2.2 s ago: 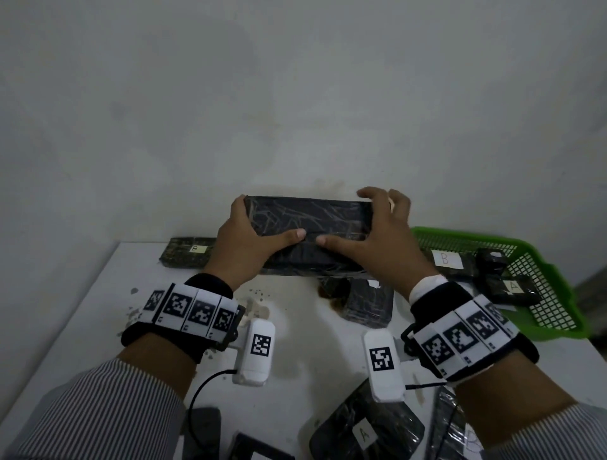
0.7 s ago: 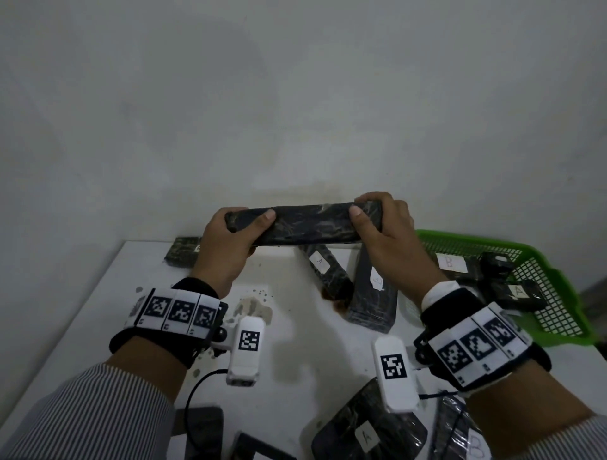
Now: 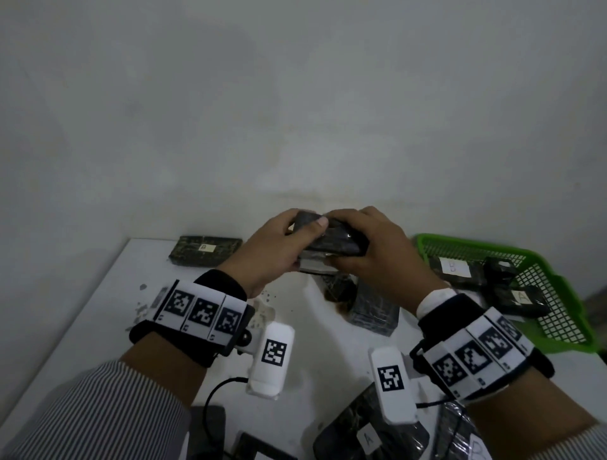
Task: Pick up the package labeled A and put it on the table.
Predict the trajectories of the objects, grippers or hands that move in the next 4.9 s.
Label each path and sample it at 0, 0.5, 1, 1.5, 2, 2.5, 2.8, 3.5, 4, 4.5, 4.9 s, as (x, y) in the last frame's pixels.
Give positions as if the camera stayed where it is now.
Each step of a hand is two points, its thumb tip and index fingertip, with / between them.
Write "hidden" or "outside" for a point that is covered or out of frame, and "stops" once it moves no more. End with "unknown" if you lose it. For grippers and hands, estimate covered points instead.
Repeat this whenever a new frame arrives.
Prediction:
large flat black package labeled A: (324, 239) (326, 233) (336, 233) (325, 265) (324, 256) (297, 263) (308, 278) (329, 308) (342, 328) (275, 365) (222, 363)
left hand: (325, 209)/(328, 215) (316, 221)/(313, 220) (323, 241)/(312, 226) (307, 229)/(302, 211) (308, 235)/(307, 234) (252, 231)/(267, 226) (254, 246)/(277, 263) (282, 301)/(291, 286) (297, 310)/(298, 307) (227, 362)/(222, 347) (169, 364)/(177, 350)
right hand: (329, 260)/(323, 219) (341, 219)/(335, 217) (348, 234)/(341, 236) (337, 227)/(344, 216) (330, 232)/(332, 234) (320, 308)/(325, 235) (347, 305)/(339, 256) (382, 281)/(387, 289) (393, 311)/(395, 306) (313, 362)/(322, 359) (261, 358)/(269, 339)

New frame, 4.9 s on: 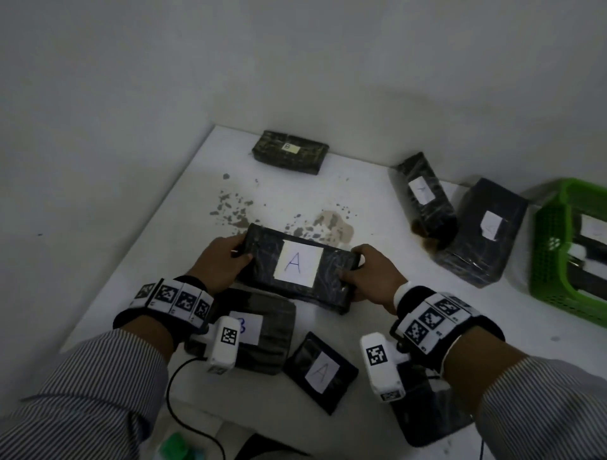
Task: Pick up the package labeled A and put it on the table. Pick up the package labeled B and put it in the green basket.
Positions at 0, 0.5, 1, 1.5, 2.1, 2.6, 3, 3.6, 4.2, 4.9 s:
large flat black package labeled A: (298, 267) (257, 267) stops
olive patterned package with small yellow B label: (290, 152) (290, 152) (290, 152) (292, 151) (381, 144) outside outside outside outside outside
left hand: (249, 254)/(257, 243) (207, 263)/(204, 251) (253, 178)/(252, 183) (262, 144)/(257, 148) (344, 127)/(348, 138) (570, 205)/(560, 180) outside outside outside/(598, 247) outside/(599, 257)
right hand: (337, 272)/(346, 256) (303, 272)/(317, 256) (315, 181)/(319, 191) (315, 155)/(316, 161) (419, 141)/(420, 141) outside outside outside outside outside

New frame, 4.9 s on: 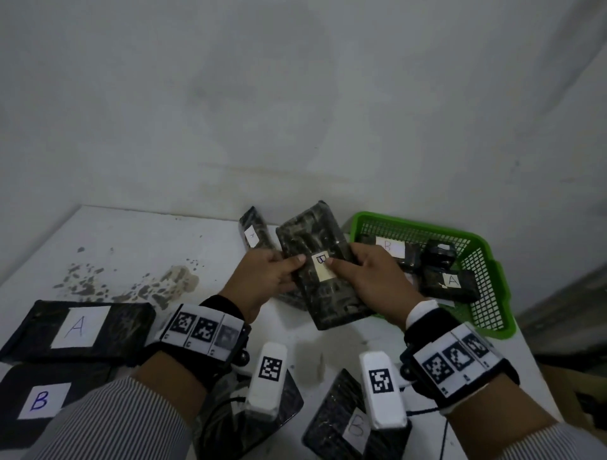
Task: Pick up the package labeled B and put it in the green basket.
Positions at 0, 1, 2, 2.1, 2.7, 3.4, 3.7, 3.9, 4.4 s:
olive patterned package with small yellow B label: (323, 266) (314, 260) (310, 252) (315, 254) (314, 271) (306, 257) (308, 255) (308, 248) (307, 256)
left hand: (304, 255)/(304, 263) (309, 244)/(307, 259) (306, 252)/(311, 245) (308, 256)/(315, 247) (305, 235)/(300, 241) (308, 233)/(310, 240) (304, 242)/(308, 249) (294, 239)/(300, 241) (291, 217)/(307, 250)
right hand: (328, 257)/(326, 265) (307, 272)/(308, 256) (313, 274)/(318, 254) (322, 260)/(316, 253) (326, 256)/(328, 272) (304, 263)/(309, 286) (302, 271)/(323, 267) (318, 256)/(329, 255) (324, 248)/(320, 248)

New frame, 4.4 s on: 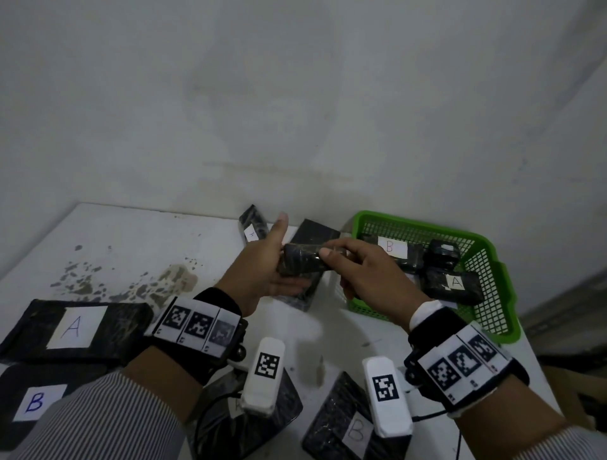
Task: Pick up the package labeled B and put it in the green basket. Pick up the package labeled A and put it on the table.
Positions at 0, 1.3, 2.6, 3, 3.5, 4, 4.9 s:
olive patterned package with small yellow B label: (307, 258) (332, 262) (446, 292) (438, 293) (432, 295) (456, 299) (456, 299)
narrow black wrapped package labeled A: (253, 227) (253, 227) (253, 227) (253, 227) (253, 227) (253, 227) (239, 231)
left hand: (292, 218)/(308, 251) (317, 232)/(318, 243) (391, 300)/(370, 296) (368, 291)/(378, 280) (385, 288)/(382, 285) (282, 273)/(282, 278) (233, 238)/(239, 245)
right hand: (325, 250)/(321, 250) (355, 239)/(341, 243) (503, 302)/(498, 296) (438, 306)/(441, 269) (452, 298)/(437, 269) (327, 266)/(328, 262) (253, 244)/(248, 247)

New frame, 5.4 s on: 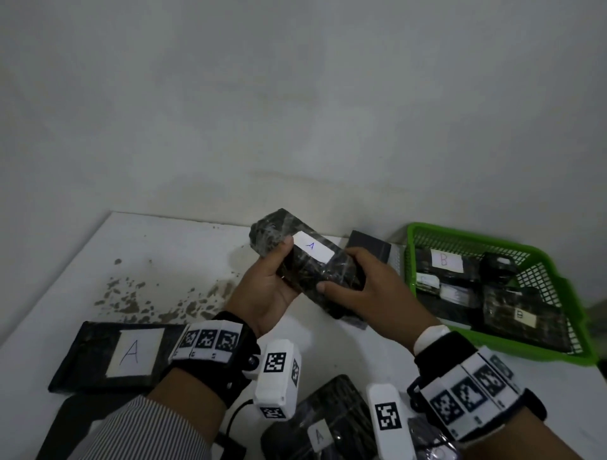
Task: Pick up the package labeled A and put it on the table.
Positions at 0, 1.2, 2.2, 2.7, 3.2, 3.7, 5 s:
narrow black wrapped package labeled A: (307, 260) (320, 275) (323, 269) (326, 263) (326, 265) (330, 263) (326, 269)
left hand: (290, 238)/(304, 238) (297, 258)/(299, 260) (291, 245)/(287, 253) (302, 253)/(287, 239) (308, 260)/(289, 244) (278, 236)/(287, 250) (317, 252)/(289, 245)
right hand: (319, 285)/(332, 261) (335, 267)/(350, 258) (354, 244)/(363, 253) (340, 266)/(358, 256) (334, 265)/(363, 247) (355, 244)/(362, 239) (332, 267)/(369, 249)

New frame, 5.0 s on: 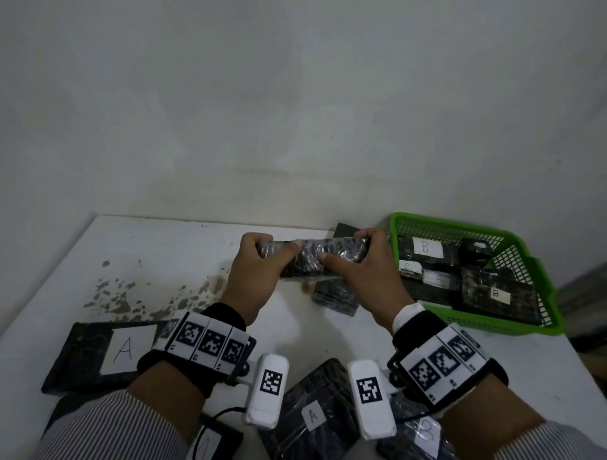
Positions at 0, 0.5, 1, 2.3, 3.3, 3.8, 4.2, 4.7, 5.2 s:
narrow black wrapped package labeled A: (313, 257) (313, 256) (314, 252) (307, 254) (332, 250) (312, 251) (310, 256) (319, 258) (326, 256)
left hand: (303, 239)/(276, 236) (293, 239)/(274, 233) (300, 239)/(279, 232) (304, 243)/(316, 250) (267, 237)/(274, 245) (301, 247)/(316, 248) (293, 236)/(310, 248) (292, 233)/(306, 245) (277, 236)/(297, 244)
right hand: (318, 254)/(352, 236) (329, 238)/(355, 234) (323, 244)/(355, 223) (320, 245)/(323, 227) (341, 233)/(368, 230) (321, 248)/(314, 230) (310, 262)/(320, 229) (312, 278)/(325, 232) (355, 231)/(361, 238)

